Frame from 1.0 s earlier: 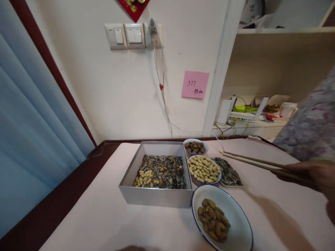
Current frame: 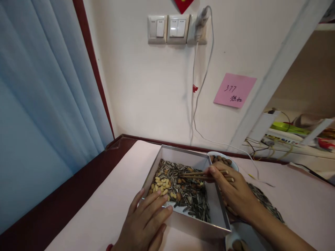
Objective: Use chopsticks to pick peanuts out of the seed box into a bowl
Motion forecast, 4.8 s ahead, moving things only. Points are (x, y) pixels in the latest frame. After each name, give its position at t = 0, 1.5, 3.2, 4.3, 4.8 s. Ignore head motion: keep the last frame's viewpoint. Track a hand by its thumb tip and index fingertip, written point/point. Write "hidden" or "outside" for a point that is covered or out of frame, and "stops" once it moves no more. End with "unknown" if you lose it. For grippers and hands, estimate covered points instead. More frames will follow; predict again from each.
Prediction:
pair of wooden chopsticks: (206, 176) (261, 212) (281, 199) (180, 174) hidden
right hand: (211, 168)/(208, 178) (273, 205)/(257, 211) (314, 199)/(283, 194) (184, 168)/(187, 180) unknown

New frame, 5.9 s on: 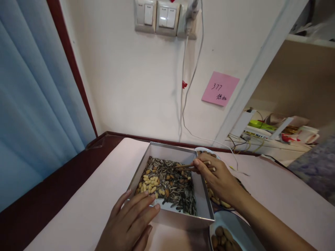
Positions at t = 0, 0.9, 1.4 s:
pair of wooden chopsticks: (195, 166) (240, 177) (281, 188)

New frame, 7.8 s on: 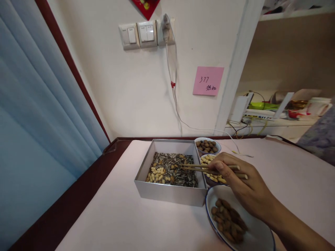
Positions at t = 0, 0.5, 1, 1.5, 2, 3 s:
pair of wooden chopsticks: (214, 169) (214, 171) (212, 167) (188, 152) (182, 151) (306, 161)
right hand: (216, 164)/(212, 174) (218, 165)/(213, 175) (216, 160)/(211, 169) (189, 145)/(190, 154) (183, 143)/(184, 150) (331, 157)/(309, 159)

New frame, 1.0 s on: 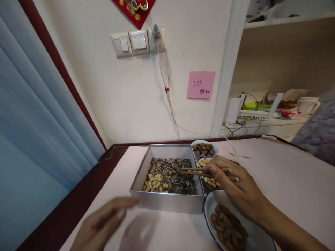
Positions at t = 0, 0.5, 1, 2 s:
pair of wooden chopsticks: (208, 173) (184, 158) (179, 156) (300, 163)
left hand: (124, 211)/(137, 205) (134, 173)/(141, 165) (134, 175)/(142, 166) (133, 171)/(139, 165)
right hand: (211, 166)/(207, 176) (185, 151)/(187, 160) (179, 149)/(181, 155) (324, 159)/(303, 161)

